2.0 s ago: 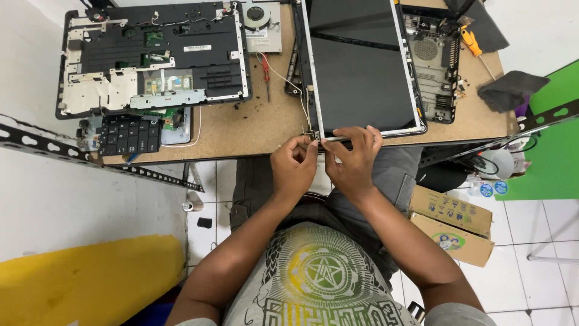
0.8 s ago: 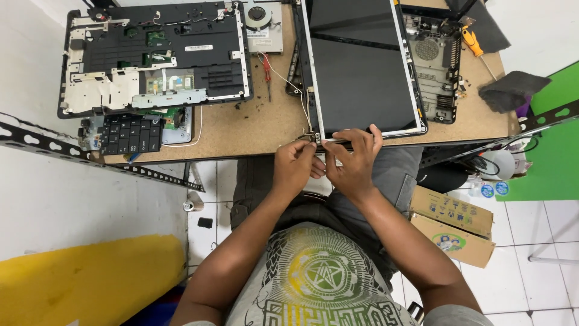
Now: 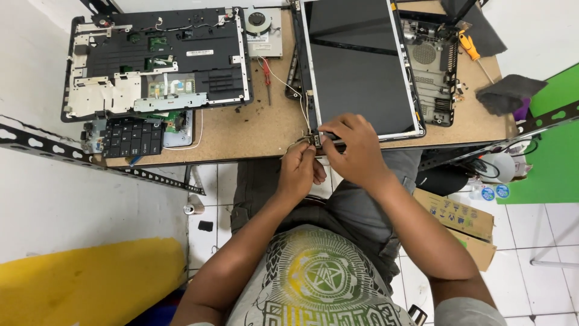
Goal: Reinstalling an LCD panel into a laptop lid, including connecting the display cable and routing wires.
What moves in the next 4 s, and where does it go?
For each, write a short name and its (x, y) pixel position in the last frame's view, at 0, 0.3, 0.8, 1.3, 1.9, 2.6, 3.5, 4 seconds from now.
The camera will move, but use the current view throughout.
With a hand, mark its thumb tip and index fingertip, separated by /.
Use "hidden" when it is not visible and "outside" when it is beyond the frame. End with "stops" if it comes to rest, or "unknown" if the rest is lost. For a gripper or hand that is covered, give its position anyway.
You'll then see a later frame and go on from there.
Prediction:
left hand: (312, 148)/(323, 160) (312, 151)/(322, 160) (309, 148)/(323, 156) (311, 147)/(323, 157) (312, 144)/(325, 154) (310, 143)/(324, 152) (313, 144)/(317, 140) (311, 143)/(310, 126)
right hand: (323, 137)/(319, 131) (319, 126)/(310, 125) (312, 126)/(311, 126) (312, 124)/(315, 125) (313, 124)/(316, 127) (318, 126)/(317, 126) (318, 129)/(318, 130) (320, 147)/(312, 131)

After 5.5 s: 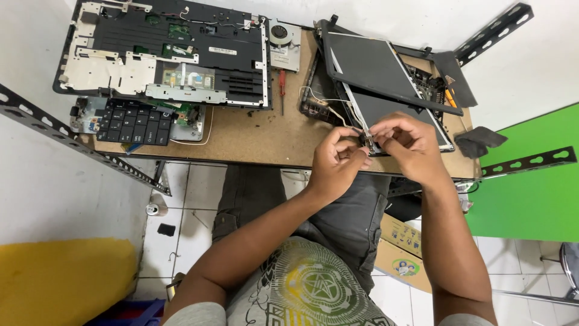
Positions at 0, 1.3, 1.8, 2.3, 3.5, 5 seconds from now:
thin cable with black-taped end: (344, 122) (314, 135) (298, 155) (299, 154) (309, 134) (339, 152)
white antenna wire: (342, 101) (342, 107) (347, 109) (343, 114) (352, 103) (352, 103)
left hand: (364, 151)/(362, 136) (335, 149)/(329, 155) (332, 155)/(324, 156) (329, 163)/(320, 156) (333, 148)/(329, 142) (336, 134)/(321, 94)
right hand: (382, 139)/(374, 128) (348, 156)/(346, 152) (342, 159)/(344, 154) (341, 158)/(343, 153) (384, 158)/(390, 144) (425, 139)/(431, 125)

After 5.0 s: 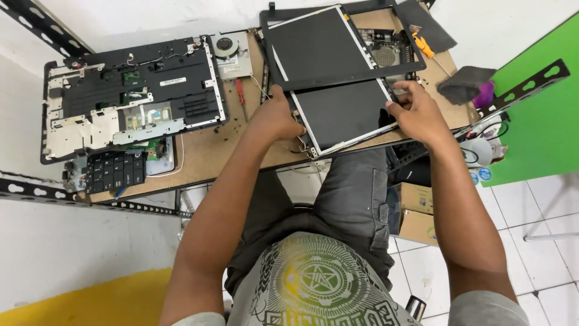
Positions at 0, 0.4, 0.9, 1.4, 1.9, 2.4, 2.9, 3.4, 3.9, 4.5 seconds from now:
thin cable with black-taped end: (301, 143) (301, 143) (301, 143) (300, 134) (281, 145) (289, 148) (297, 146) (298, 145) (300, 142) (271, 157)
white antenna wire: (269, 98) (269, 98) (269, 98) (275, 102) (285, 109) stops
left hand: (298, 127)/(275, 93) (304, 132)/(276, 104) (319, 132)/(286, 120) (303, 126)/(292, 112) (305, 153)/(299, 154) (308, 147)/(308, 152) (306, 143)/(308, 142) (303, 142)/(295, 138) (307, 148)/(292, 142) (313, 155)/(311, 170)
right hand: (389, 105)/(396, 88) (390, 104)/(393, 90) (365, 142)/(375, 96) (360, 137)/(370, 109) (361, 133)/(375, 107) (365, 134)/(379, 111) stops

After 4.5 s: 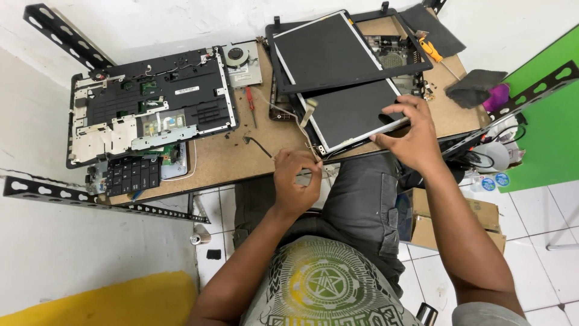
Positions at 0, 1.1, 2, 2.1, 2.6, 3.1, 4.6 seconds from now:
thin cable with black-taped end: (279, 159) (278, 134) (274, 135) (275, 140) (279, 159) (291, 145) (288, 139)
left hand: (319, 158)/(317, 173) (316, 148)/(319, 154) (313, 149)/(318, 155) (317, 154)/(320, 161) (319, 160)/(308, 156) (300, 144)/(295, 142) (302, 148)/(298, 136)

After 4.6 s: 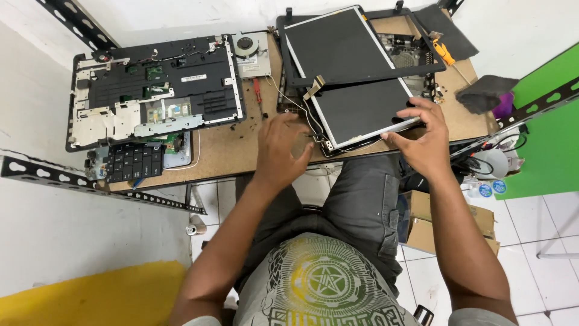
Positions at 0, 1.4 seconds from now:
left hand: (310, 143)/(307, 132) (331, 157)/(334, 153)

